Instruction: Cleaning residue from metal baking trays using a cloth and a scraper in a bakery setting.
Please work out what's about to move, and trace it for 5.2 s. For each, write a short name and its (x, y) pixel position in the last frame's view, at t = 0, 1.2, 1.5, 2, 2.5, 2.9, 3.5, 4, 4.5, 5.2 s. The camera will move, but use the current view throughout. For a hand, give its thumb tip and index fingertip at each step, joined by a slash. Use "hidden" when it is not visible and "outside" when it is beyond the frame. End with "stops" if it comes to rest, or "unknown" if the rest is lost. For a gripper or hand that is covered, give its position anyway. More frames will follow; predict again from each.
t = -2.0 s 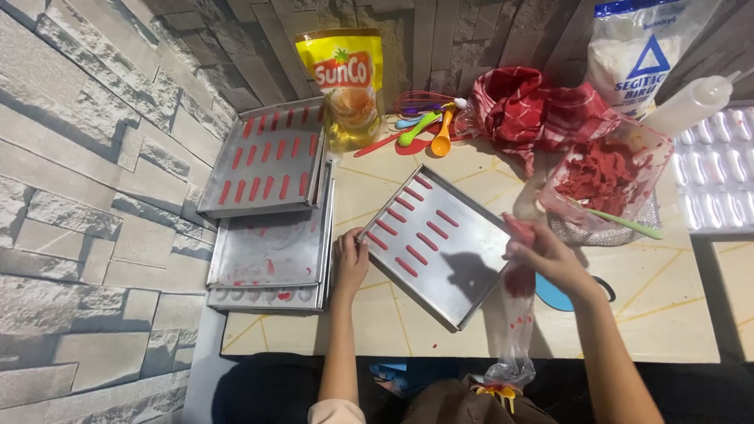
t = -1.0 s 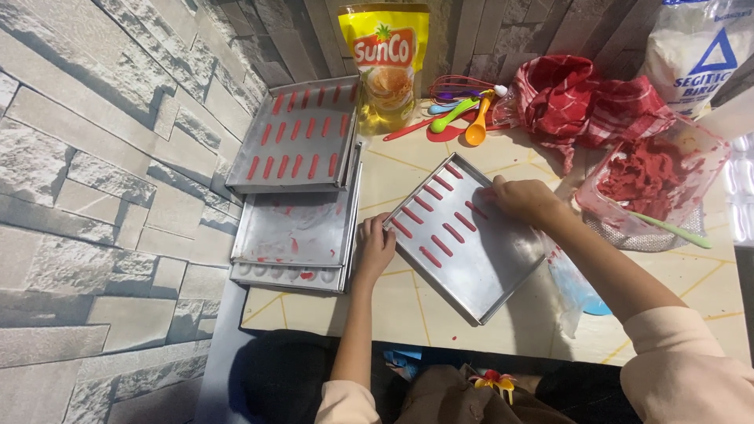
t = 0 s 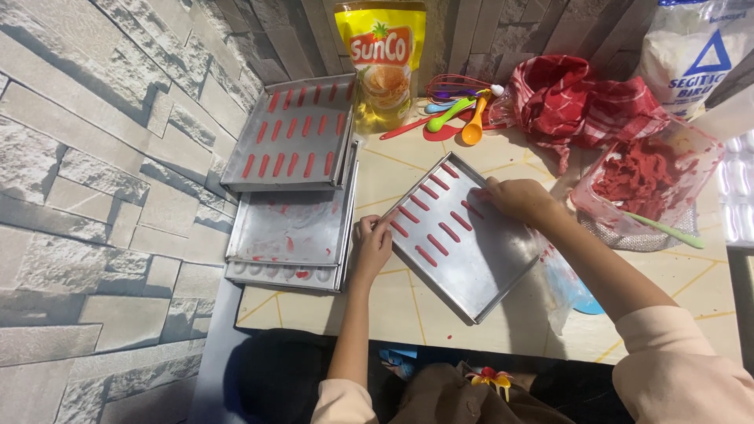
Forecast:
clear piping bag with red batter: (553, 266) (554, 266) (555, 265) (559, 269) (555, 267) (560, 279) (571, 284) (554, 320) (543, 326) (542, 321)
left hand: (388, 232)/(399, 212) (387, 231)/(397, 211) (387, 231)/(398, 211) (386, 233)/(397, 212) (389, 234)/(399, 214) (387, 226)/(383, 220) (382, 219)/(381, 221) (386, 217)/(384, 222) stops
right hand: (486, 193)/(495, 192) (489, 205)/(500, 201) (489, 204)/(498, 202) (503, 210)/(508, 210) (512, 216)/(514, 211) (520, 235)/(531, 226) (531, 227)/(556, 212) (486, 274)/(502, 264) (476, 273)/(489, 266) (479, 272)/(484, 264)

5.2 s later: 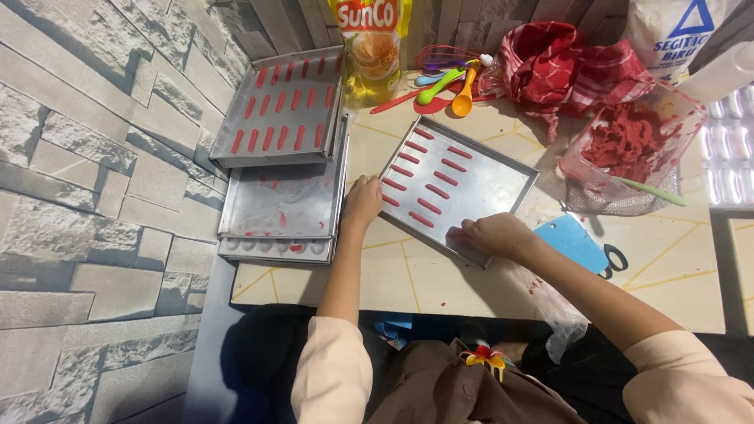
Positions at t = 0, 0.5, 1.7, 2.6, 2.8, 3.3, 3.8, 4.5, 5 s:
clear piping bag with red batter: (530, 280) (535, 283) (543, 288) (553, 289) (556, 289) (538, 269) (532, 272) stops
right hand: (468, 235)/(474, 228) (471, 237)/(476, 229) (481, 247)/(484, 242) (486, 252)/(485, 245) (486, 250)/(494, 246) (501, 241)/(502, 223) (479, 225)/(485, 220) stops

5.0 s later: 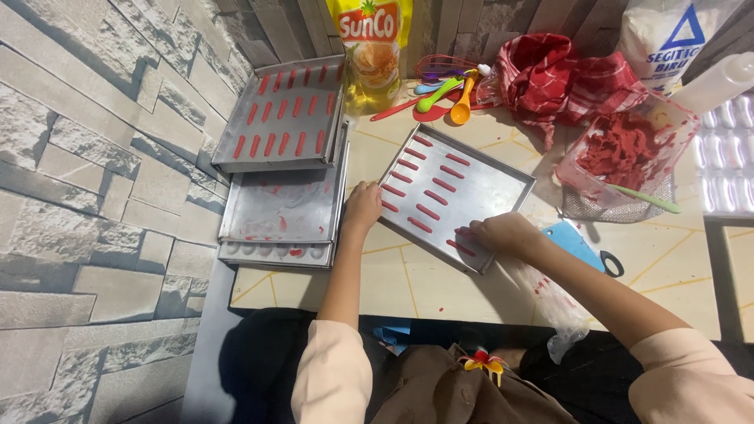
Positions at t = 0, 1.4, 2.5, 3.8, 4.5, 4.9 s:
clear piping bag with red batter: (529, 277) (540, 283) (531, 269) (523, 260) stops
right hand: (476, 233)/(483, 230) (483, 242)/(486, 239) (514, 192)/(515, 193) (502, 202)/(503, 205) (487, 219)/(491, 215) (480, 219)/(489, 215)

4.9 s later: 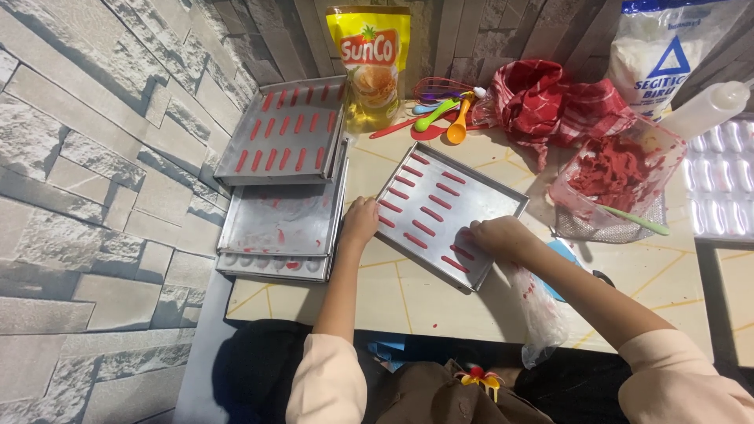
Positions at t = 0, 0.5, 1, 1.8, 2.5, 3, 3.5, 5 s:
right hand: (477, 237)/(485, 233) (473, 237)/(484, 235) (475, 237)/(485, 236) (475, 242)/(481, 240) (483, 246)/(482, 243) (504, 240)/(499, 232) (516, 225)/(521, 219) (522, 224)/(516, 230)

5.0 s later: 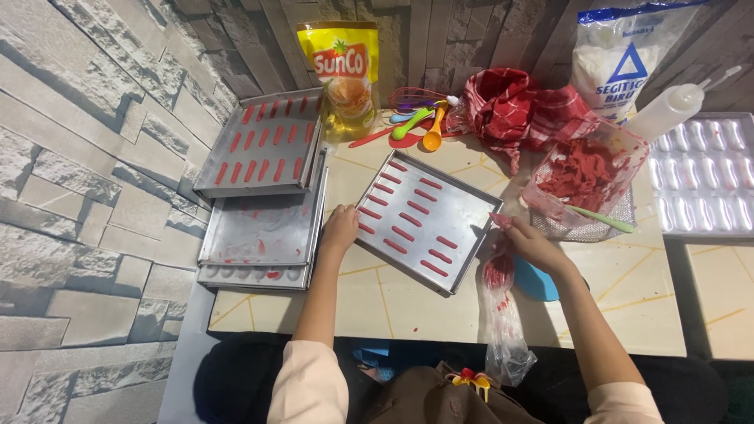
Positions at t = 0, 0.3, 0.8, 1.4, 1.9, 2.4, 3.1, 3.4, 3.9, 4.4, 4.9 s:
clear piping bag with red batter: (500, 285) (499, 281) (506, 278) (508, 267) (512, 270) (511, 270) (512, 269) (511, 270) (515, 270) (523, 269) (481, 282)
left hand: (357, 212)/(353, 219) (357, 213)/(353, 219) (357, 215)/(353, 220) (358, 215)/(353, 219) (358, 215)/(353, 220) (359, 214)/(353, 220) (359, 214)/(354, 219) (359, 214)/(354, 218) (358, 214)/(354, 218) (359, 214)/(355, 218) (356, 197)/(356, 193)
right hand: (495, 226)/(490, 232) (501, 225)/(494, 229) (482, 226)/(489, 229) (473, 224)/(474, 220) (465, 225)/(468, 225) (462, 229)/(466, 225) (461, 231)/(469, 229) (463, 232)/(471, 231) (476, 234)/(478, 235) (495, 236)/(485, 230) (494, 240)/(501, 226)

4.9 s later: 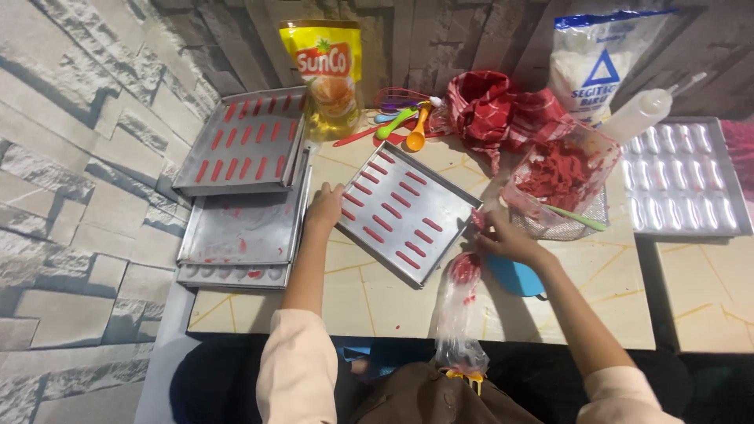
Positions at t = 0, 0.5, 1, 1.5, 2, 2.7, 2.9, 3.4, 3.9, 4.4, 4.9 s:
clear piping bag with red batter: (463, 283) (453, 285) (451, 279) (450, 280) (455, 284) (457, 293) (466, 296) (469, 299) (461, 289) (468, 296) (468, 296)
blue plastic scraper: (515, 274) (511, 259) (548, 236) (522, 254) (498, 269) (471, 261) (472, 263) (470, 257) (470, 254) (469, 251) (468, 246)
left hand: (340, 198)/(341, 194) (387, 206)/(382, 191) (436, 315)/(429, 273) (440, 307)/(443, 290) (448, 308)/(448, 306) (453, 314)/(455, 318) (465, 316)/(464, 325) (465, 329)/(463, 337) (451, 322)/(452, 329) (459, 322)/(461, 329) (461, 327)/(457, 336)
right hand: (476, 241)/(483, 228) (504, 284)/(513, 237) (548, 261)/(551, 236) (498, 263)/(490, 250) (498, 290)/(502, 250) (487, 282)/(476, 262) (483, 277)/(471, 260) (484, 279)/(469, 250) (499, 278)/(481, 260) (478, 265)/(468, 249) (485, 271)/(468, 244)

